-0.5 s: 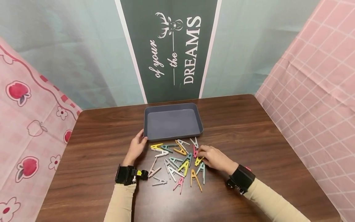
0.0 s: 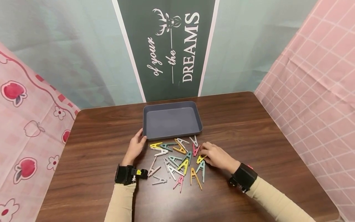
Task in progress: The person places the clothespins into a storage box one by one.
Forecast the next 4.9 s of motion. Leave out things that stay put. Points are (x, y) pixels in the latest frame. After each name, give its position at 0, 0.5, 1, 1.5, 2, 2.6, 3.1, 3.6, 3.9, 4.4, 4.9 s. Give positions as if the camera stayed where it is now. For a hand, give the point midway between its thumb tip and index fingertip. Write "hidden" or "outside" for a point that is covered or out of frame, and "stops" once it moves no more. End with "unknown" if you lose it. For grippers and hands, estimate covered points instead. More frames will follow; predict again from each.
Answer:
yellow clothespin: (200, 159) (201, 159) (197, 153) (193, 138) (191, 130) (188, 129) (189, 129) (191, 131) stops
right hand: (206, 158) (208, 159) (204, 155) (201, 141) (198, 132) (195, 129) (196, 129) (197, 130) stops

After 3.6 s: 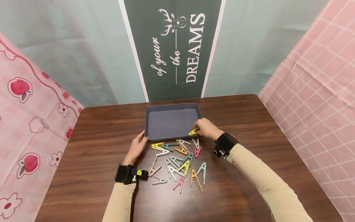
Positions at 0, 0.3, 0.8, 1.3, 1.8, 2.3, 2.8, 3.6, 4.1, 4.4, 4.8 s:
right hand: (199, 131) (200, 132) (200, 133) (200, 133) (199, 134) (204, 154) (207, 166) (208, 173) (209, 175) stops

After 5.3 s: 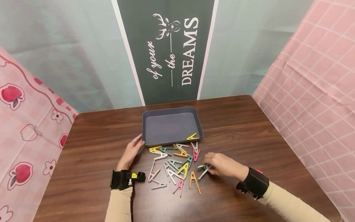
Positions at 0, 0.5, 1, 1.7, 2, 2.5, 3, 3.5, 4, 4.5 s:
light teal clothespin: (205, 169) (198, 158) (197, 149) (193, 139) (192, 135) stops
right hand: (211, 170) (203, 158) (202, 149) (197, 141) (195, 136) (193, 133) (194, 131) stops

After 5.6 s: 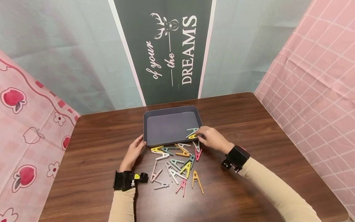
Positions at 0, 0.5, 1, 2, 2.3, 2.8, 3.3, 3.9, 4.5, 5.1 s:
red clothespin: (198, 155) (198, 155) (198, 157) (198, 162) (198, 162) (198, 163) (200, 163) (198, 162) (199, 159) (198, 153)
right hand: (200, 137) (202, 144) (201, 157) (201, 165) (202, 162) (202, 163) (205, 165) (203, 165) (203, 161) (202, 156)

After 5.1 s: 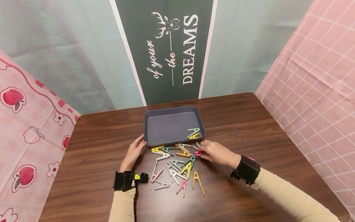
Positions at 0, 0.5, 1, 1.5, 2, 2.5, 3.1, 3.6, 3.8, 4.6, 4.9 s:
red clothespin: (199, 154) (196, 149) (192, 142) (190, 134) (190, 128) (190, 126) (190, 125) (191, 125) stops
right hand: (203, 157) (199, 152) (195, 145) (195, 136) (195, 131) stops

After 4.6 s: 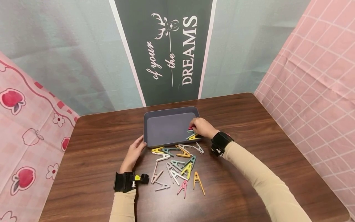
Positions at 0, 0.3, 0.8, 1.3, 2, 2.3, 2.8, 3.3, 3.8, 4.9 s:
right hand: (195, 128) (195, 129) (194, 133) (195, 141) (203, 149) (204, 151) (200, 150) (201, 149) (201, 149) (201, 145)

